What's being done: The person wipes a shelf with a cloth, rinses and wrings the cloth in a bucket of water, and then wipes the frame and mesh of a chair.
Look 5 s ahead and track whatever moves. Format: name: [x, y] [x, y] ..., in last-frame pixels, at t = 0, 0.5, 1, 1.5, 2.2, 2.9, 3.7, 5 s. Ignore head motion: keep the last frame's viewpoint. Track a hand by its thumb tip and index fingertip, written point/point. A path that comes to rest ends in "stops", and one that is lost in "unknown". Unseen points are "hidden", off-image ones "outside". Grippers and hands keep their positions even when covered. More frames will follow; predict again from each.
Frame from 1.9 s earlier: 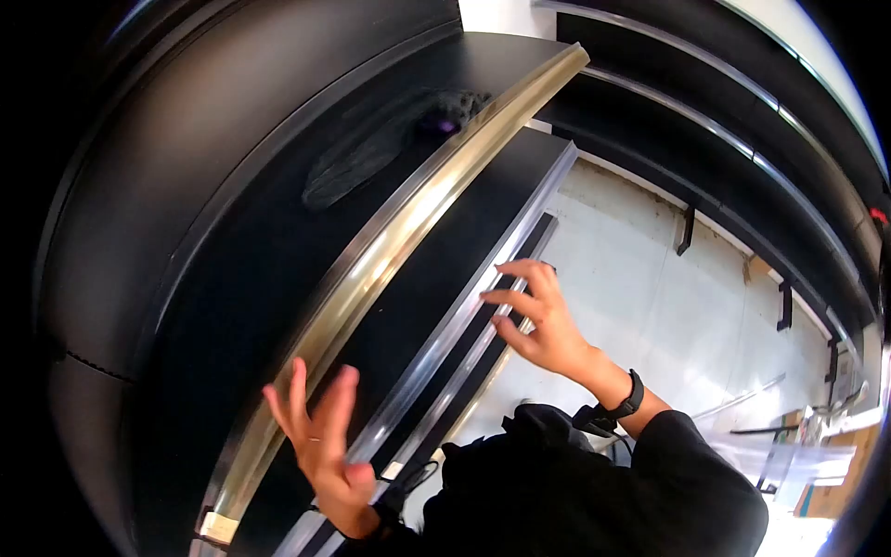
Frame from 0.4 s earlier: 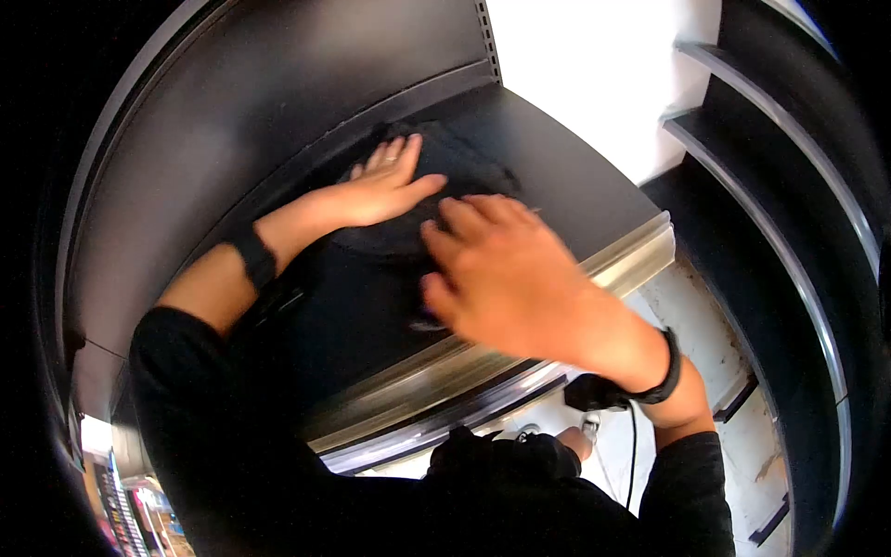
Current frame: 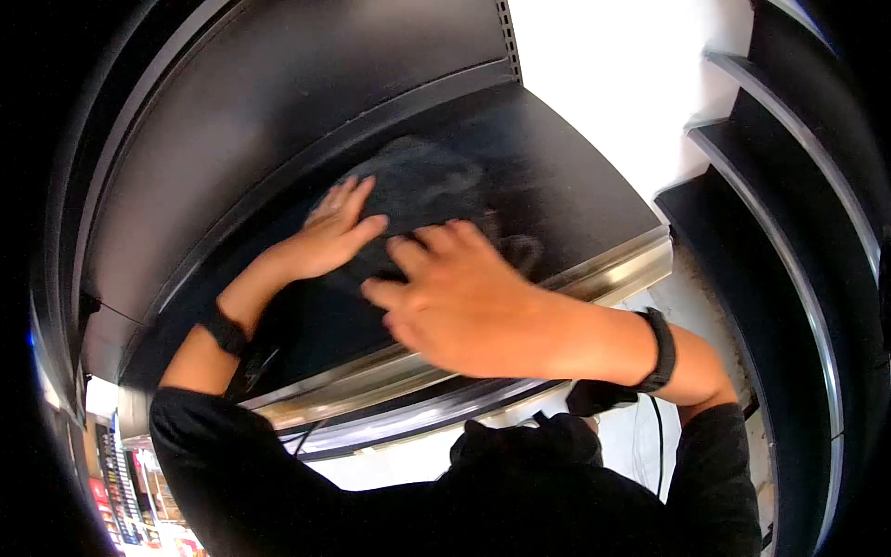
dark gray and purple cloth: [415, 202] [326, 224] [457, 163] [586, 153] [449, 204] [649, 171] [436, 332] [357, 420]
left hand: [363, 224]/[345, 186] [310, 213]/[300, 186] [445, 136]/[437, 106] [568, 121]/[575, 120] [374, 237]/[412, 191] [641, 156]/[646, 146] [381, 362]/[379, 333] [322, 412]/[311, 410]
right hand: [381, 327]/[371, 291] [334, 310]/[318, 280] [484, 245]/[468, 209] [651, 164]/[623, 139] [428, 308]/[420, 291] [708, 182]/[699, 155] [483, 349]/[463, 349] [348, 401]/[342, 391]

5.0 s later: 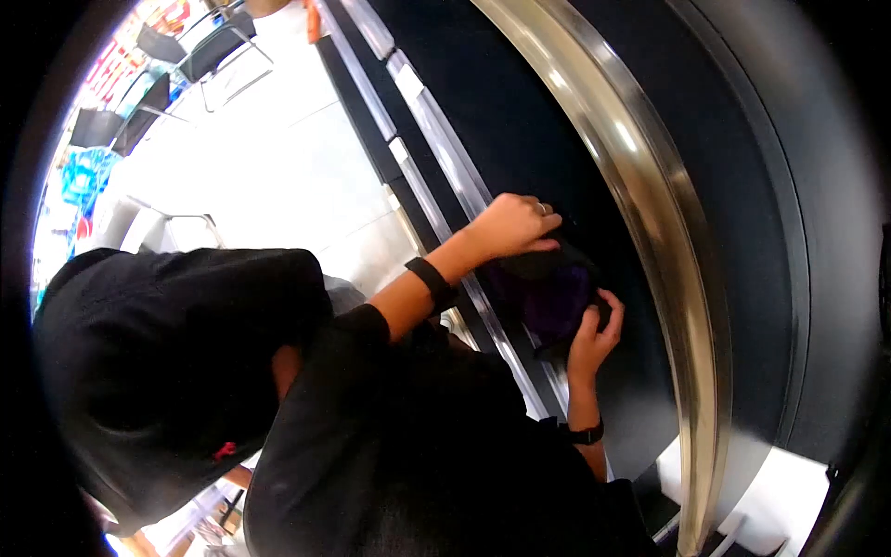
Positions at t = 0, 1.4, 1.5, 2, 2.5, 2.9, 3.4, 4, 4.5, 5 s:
dark gray and purple cloth: [546, 292] [273, 78] [249, 73] [166, 96] [137, 154] [121, 174] [119, 193] stops
left hand: [554, 243]/[549, 218] [250, 95]/[265, 94] [222, 98]/[231, 90] [150, 112]/[153, 115] [130, 183]/[133, 186] [124, 199]/[129, 203] [128, 201]/[131, 197] [143, 205]/[146, 200] [133, 196]/[134, 190] [131, 200]/[133, 197]
right hand: [590, 303]/[598, 287] [299, 37]/[295, 39] [274, 34]/[269, 37] [174, 74]/[179, 78] [130, 136]/[135, 140] [108, 169]/[112, 167] [112, 195]/[109, 202] [115, 189]/[112, 197] stops

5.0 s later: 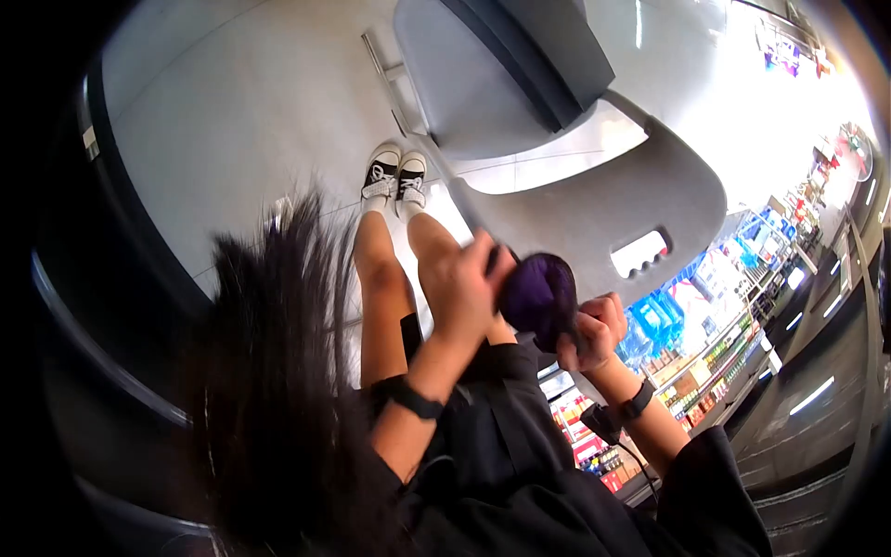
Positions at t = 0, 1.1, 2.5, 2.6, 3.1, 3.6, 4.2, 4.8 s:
dark gray and purple cloth: [536, 295] [524, 287] [550, 352] [562, 354] [552, 344] [537, 301] [564, 314] [560, 312]
left hand: [502, 248]/[489, 252] [463, 223]/[467, 243] [485, 303]/[462, 285] [507, 345]/[476, 305] [501, 334]/[491, 329] [508, 276]/[499, 302] [527, 282]/[516, 312] [542, 296]/[526, 324]
right hand: [560, 326]/[577, 312] [559, 325]/[572, 310] [616, 389]/[617, 374] [646, 368]/[637, 362] [614, 371]/[624, 360] [575, 338]/[587, 322] stops

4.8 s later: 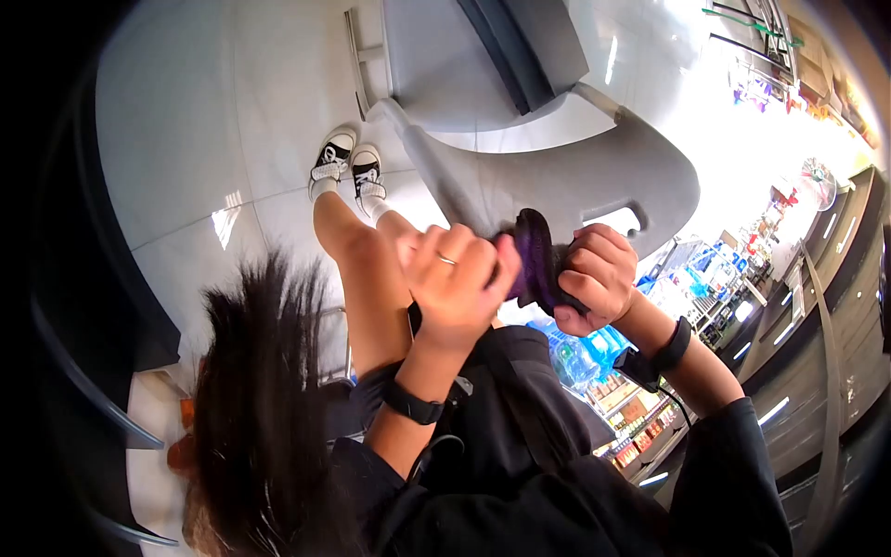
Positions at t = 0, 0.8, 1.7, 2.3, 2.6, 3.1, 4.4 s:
dark gray and purple cloth: [536, 259] [481, 303] [484, 259] [459, 234] [463, 228] [462, 228] [481, 255]
left hand: [514, 236]/[493, 268] [413, 248]/[397, 267] [449, 177]/[439, 207] [443, 139]/[429, 154] [445, 128]/[431, 138] [461, 149]/[441, 161] [469, 176]/[457, 200]
right hand: [554, 295]/[567, 270] [554, 362]/[558, 350] [527, 298]/[512, 303] [523, 288]/[507, 290] [521, 285]/[504, 286] [523, 275]/[506, 276] [525, 264]/[521, 255]

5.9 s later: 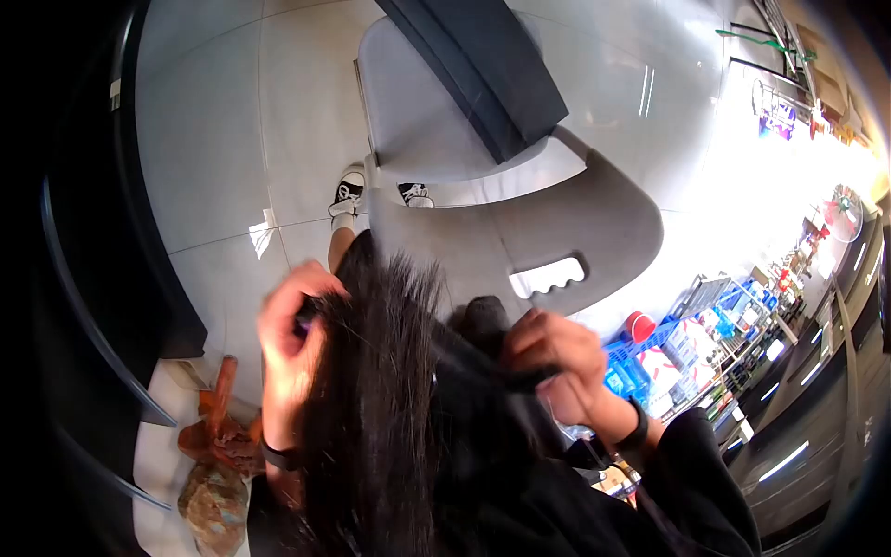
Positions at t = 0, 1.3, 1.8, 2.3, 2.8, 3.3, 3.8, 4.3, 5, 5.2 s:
dark gray and purple cloth: [459, 348] [375, 153] [389, 149] [373, 145] [379, 183] [381, 183] [384, 183] [388, 195] [380, 185] [408, 196]
left hand: [319, 285]/[318, 274] [350, 193]/[368, 195] [354, 189]/[373, 183] [314, 161]/[324, 167] [359, 195]/[362, 204] [347, 201]/[356, 207] [340, 204]/[351, 205] [343, 204]/[356, 206] [352, 200]/[361, 200] [352, 200]/[363, 198]
right hand: [551, 369]/[532, 349] [377, 191]/[390, 204] [374, 185]/[384, 193] [397, 137]/[418, 158] [406, 202]/[420, 203] [402, 200]/[416, 206] [414, 216]/[428, 218] [412, 239]/[428, 239] [407, 198]/[421, 204] [445, 242]/[460, 244]

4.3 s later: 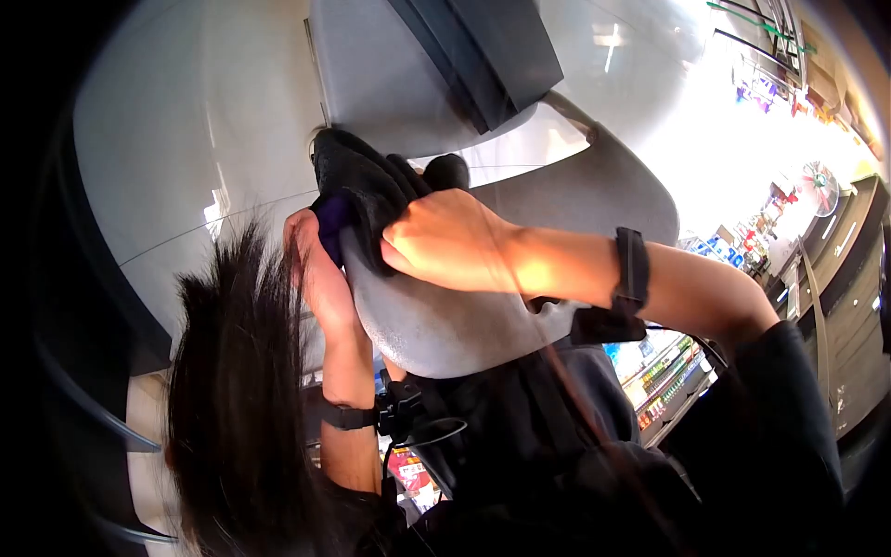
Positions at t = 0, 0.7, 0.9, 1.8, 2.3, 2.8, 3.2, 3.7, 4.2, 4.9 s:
dark gray and purple cloth: [365, 192] [350, 176] [392, 191] [404, 222] [402, 229] [369, 211] [364, 219] [418, 148] [450, 138] [432, 148]
left hand: [305, 211]/[322, 209] [316, 205]/[328, 202] [316, 205]/[330, 198] [326, 217]/[345, 215] [322, 222]/[338, 232] [322, 223]/[338, 235] [320, 214]/[333, 224] [346, 165]/[345, 174] [360, 193]/[367, 176] [348, 237]/[338, 200]
right hand: [404, 251]/[422, 247] [385, 188]/[402, 193] [443, 248]/[461, 249] [456, 300]/[468, 301] [443, 308]/[459, 306] [377, 288]/[402, 287] [377, 301]/[403, 307] [500, 142]/[518, 148] [486, 185]/[492, 179] [395, 210]/[405, 209]

